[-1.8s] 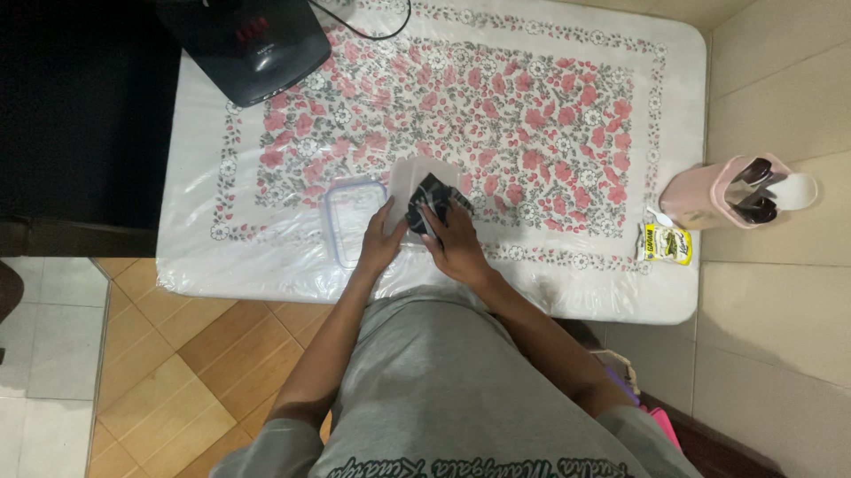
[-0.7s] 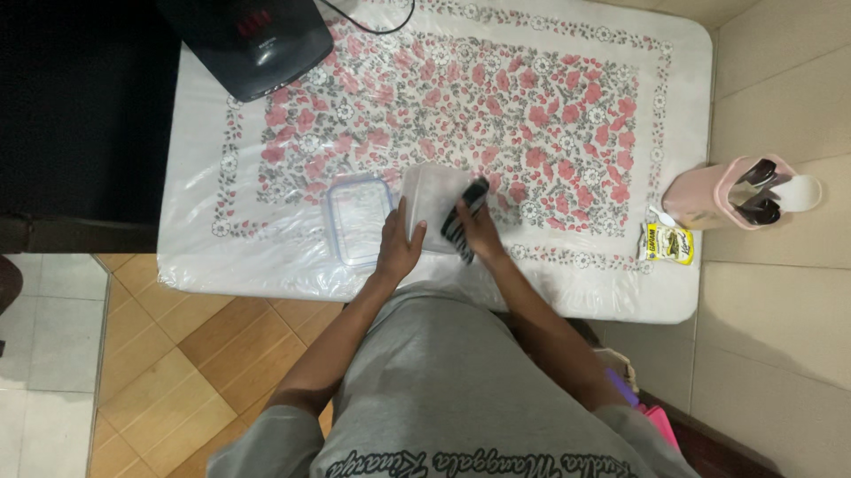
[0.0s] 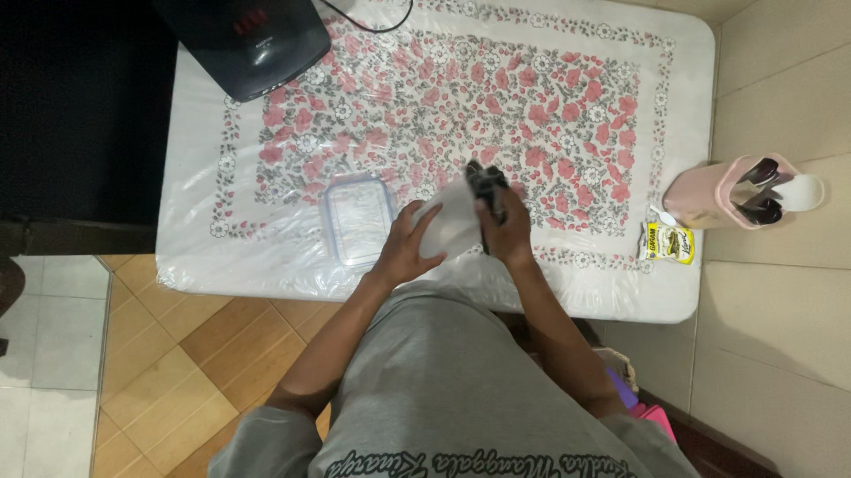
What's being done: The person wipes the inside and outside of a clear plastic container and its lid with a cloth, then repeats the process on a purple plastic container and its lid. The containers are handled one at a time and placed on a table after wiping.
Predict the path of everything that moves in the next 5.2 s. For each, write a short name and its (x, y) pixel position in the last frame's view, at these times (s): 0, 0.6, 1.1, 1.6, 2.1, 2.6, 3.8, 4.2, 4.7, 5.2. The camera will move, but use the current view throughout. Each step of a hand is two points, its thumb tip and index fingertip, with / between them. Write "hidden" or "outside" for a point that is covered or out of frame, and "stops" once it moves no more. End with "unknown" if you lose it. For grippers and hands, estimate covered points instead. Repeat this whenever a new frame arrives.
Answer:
clear plastic container: (449, 220) (454, 219) (459, 222) (460, 225) (448, 224) (446, 222) (458, 215) (462, 216) (474, 192) (498, 175)
clear lid with blue rim: (360, 220) (360, 220) (360, 220) (360, 220) (360, 220) (360, 220) (360, 220) (353, 210) (382, 200) (396, 196)
black plaid cloth: (487, 193) (528, 221) (457, 230) (440, 235) (444, 230) (433, 241) (481, 240) (503, 242) (477, 251) (449, 260)
left hand: (444, 257)/(439, 205) (446, 254)/(454, 229) (420, 218)/(415, 199) (418, 215)/(415, 200) (424, 197)/(408, 171) (416, 207)/(423, 179) (420, 217)/(414, 201) (348, 227)/(304, 209) (372, 220)/(338, 206) (382, 211)/(345, 178)
right hand: (484, 200)/(491, 185) (547, 208)/(551, 207) (450, 221)/(456, 202) (449, 249)/(429, 247) (428, 236)/(440, 216) (444, 265)/(425, 264) (521, 246)/(510, 247) (513, 248)/(515, 219) (481, 249)/(494, 221) (459, 254)/(465, 240)

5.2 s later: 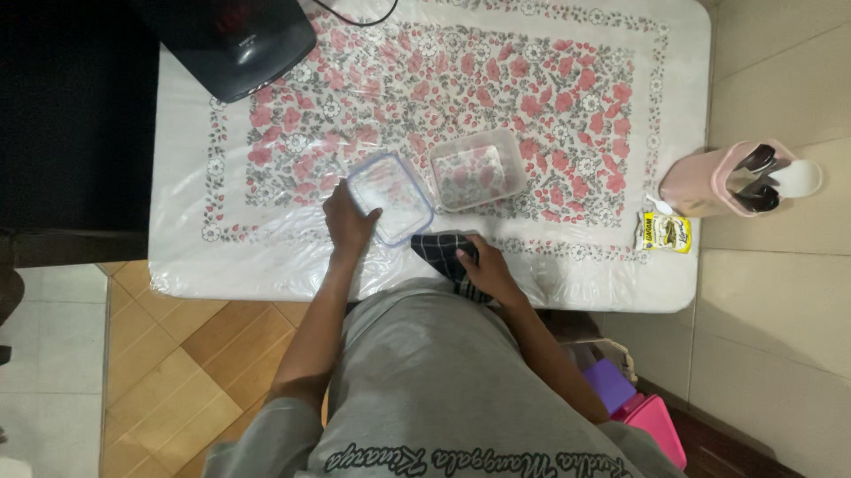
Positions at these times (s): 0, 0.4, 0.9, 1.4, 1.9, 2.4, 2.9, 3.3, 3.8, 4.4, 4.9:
clear lid with blue rim: (390, 198) (408, 212) (430, 225) (433, 231) (434, 199) (413, 216) (413, 219) stops
black plaid cloth: (448, 259) (438, 264) (459, 213) (474, 213) (495, 223) (480, 231) (424, 218) (426, 216) (424, 214) (435, 207) (431, 217)
left hand: (379, 212)/(341, 180) (388, 219)/(386, 211) (408, 222)/(415, 215) (399, 218)/(410, 215) (400, 205)/(405, 194) (410, 265)/(420, 256) (404, 259)/(377, 214) stops
right hand: (458, 252)/(463, 238) (450, 248)/(455, 240) (433, 240)/(450, 194) (455, 235)/(456, 204) (490, 240)/(473, 230) (482, 231)/(486, 208) (415, 247)/(418, 208) (428, 253)/(410, 230) (419, 252)/(406, 222) (427, 234)/(416, 213) (422, 246)/(411, 221)

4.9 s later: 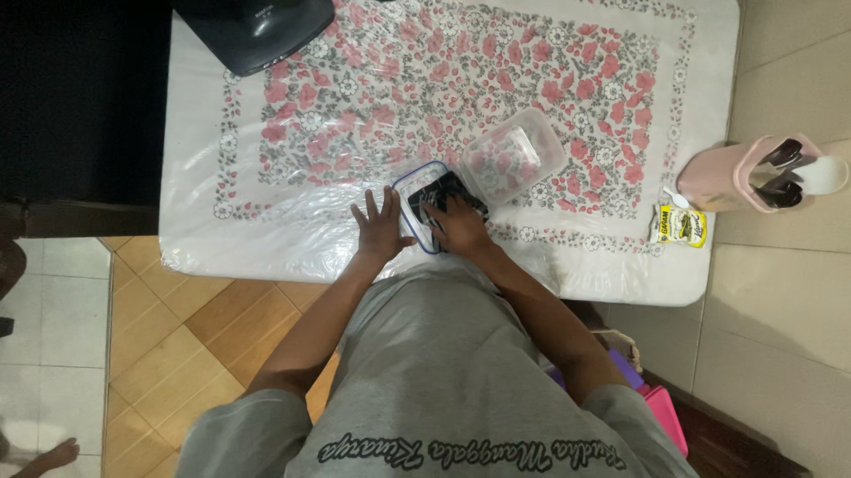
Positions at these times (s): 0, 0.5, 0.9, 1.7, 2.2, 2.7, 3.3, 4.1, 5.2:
clear plastic container: (515, 157) (515, 157) (515, 157) (515, 157) (512, 159) (437, 185) (441, 186) (440, 181) (461, 175)
clear lid with blue rim: (429, 206) (429, 206) (431, 205) (433, 210) (428, 213) (335, 191) (365, 138) (357, 116) (376, 138)
black plaid cloth: (443, 200) (445, 203) (452, 220) (501, 255) (492, 260) (492, 260) (492, 260) (492, 260) (506, 239)
left hand: (415, 244)/(392, 192) (416, 244)/(394, 192) (415, 241)/(394, 190) (411, 227)/(393, 186) (398, 210)/(383, 188) (300, 195)/(297, 192) (347, 158)/(332, 152) (346, 148)/(333, 140) (373, 179)/(369, 161)
right hand: (432, 230)/(422, 204) (435, 236)/(426, 207) (455, 243)/(441, 231) (519, 271)/(513, 241) (514, 198)/(538, 183) (469, 207)/(476, 191) (468, 214)/(477, 197) (469, 217)/(478, 193) (481, 265)/(490, 230)

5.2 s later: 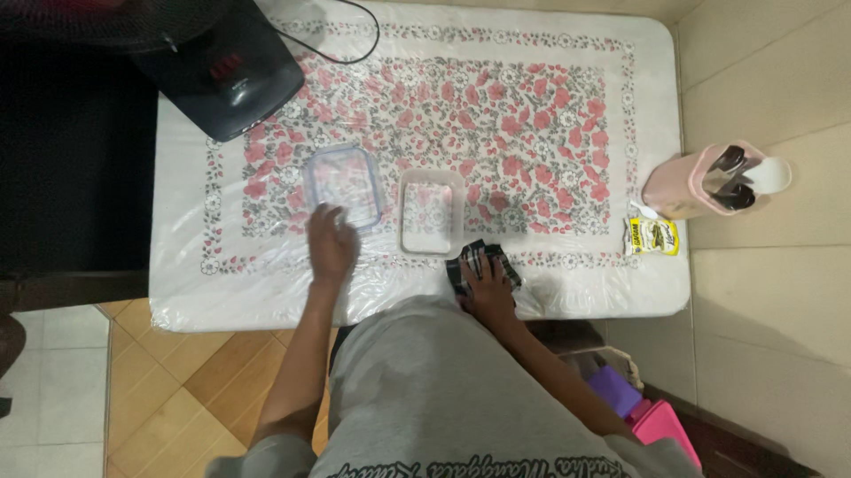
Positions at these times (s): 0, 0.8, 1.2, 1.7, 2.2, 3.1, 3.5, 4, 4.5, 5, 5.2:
clear plastic container: (431, 212) (434, 210) (433, 207) (433, 212) (431, 219) (429, 171) (453, 129) (462, 42) (463, 24) (491, 47) (492, 47)
clear lid with blue rim: (344, 187) (340, 186) (340, 186) (340, 186) (337, 188) (355, 157) (372, 115) (387, 47) (394, 25) (421, 50) (428, 48)
black plaid cloth: (481, 268) (422, 219) (431, 212) (429, 237) (501, 226) (508, 235) stops
left hand: (345, 226)/(339, 209) (400, 232)/(395, 196) (399, 227)/(393, 196) (397, 220)/(393, 206) (378, 233)/(368, 209) (388, 212)/(384, 185) (399, 169)/(397, 142) (419, 96)/(413, 70) (424, 81)/(416, 53) (437, 101)/(437, 88) (443, 94)/(446, 86)
right hand: (461, 296)/(465, 262) (420, 229)/(411, 221) (421, 222)/(423, 218) (446, 249)/(429, 238) (479, 250)/(494, 233) (443, 223)/(460, 192) (467, 168)/(475, 162) (473, 77)/(483, 61) (471, 69)/(490, 41) (496, 85)/(509, 75) (499, 81)/(512, 72)

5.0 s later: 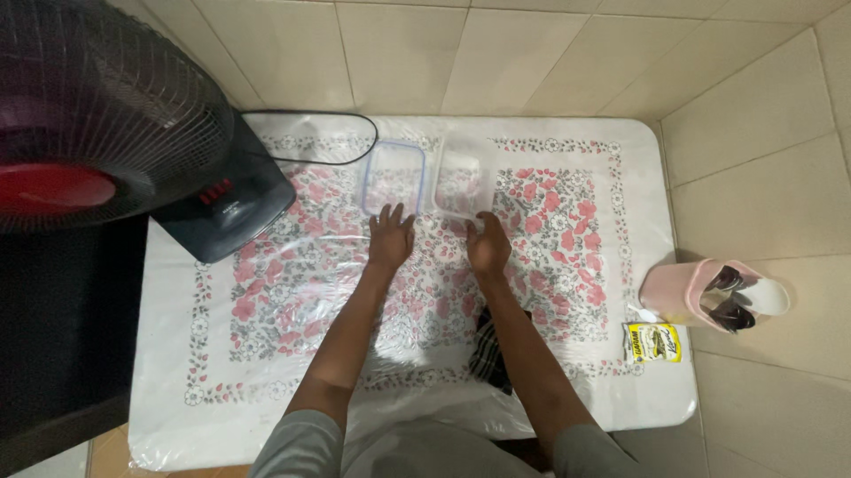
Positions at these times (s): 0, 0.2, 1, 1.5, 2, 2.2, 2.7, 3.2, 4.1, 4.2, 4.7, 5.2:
clear plastic container: (464, 177) (465, 176) (467, 174) (434, 163) (414, 157) stops
clear lid with blue rim: (394, 179) (401, 177) (424, 183) (359, 160) (351, 164) stops
left hand: (411, 232)/(411, 217) (417, 225)/(421, 214) (408, 194)/(380, 191) (344, 184)/(319, 172) (364, 203)/(342, 179) (375, 241)/(356, 220) (413, 387)/(407, 366) outside outside outside outside outside
right hand: (469, 224)/(481, 214) (471, 220)/(484, 211) (469, 215)/(479, 208) (443, 203)/(451, 194) (424, 203)/(441, 176) (439, 253)/(456, 229) (481, 407)/(497, 382) outside outside outside outside outside

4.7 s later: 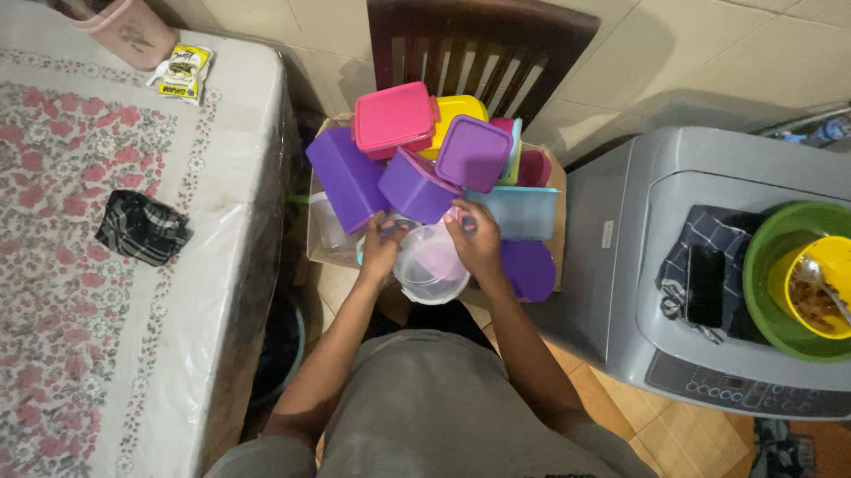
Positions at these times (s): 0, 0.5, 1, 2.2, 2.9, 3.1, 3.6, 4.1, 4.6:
purple container with pink lid: (419, 186) (415, 184) (413, 180) (375, 194) (232, 274) (192, 303) (156, 331) (130, 333) (136, 333)
left hand: (405, 228)/(381, 212) (404, 208)/(406, 202) (410, 209)/(404, 192) (338, 245)/(332, 229) (187, 343)/(176, 335) (138, 382)/(142, 367) (101, 417)/(96, 410) (65, 415)/(49, 418) (62, 437)/(63, 415)
right hand: (446, 217)/(455, 201) (423, 179)/(431, 165) (428, 172)/(435, 163) (351, 248)/(363, 230) (202, 376)/(186, 355) (163, 404)/(139, 389) (87, 433)/(67, 432) (66, 412)/(41, 417) (66, 428)/(27, 426)

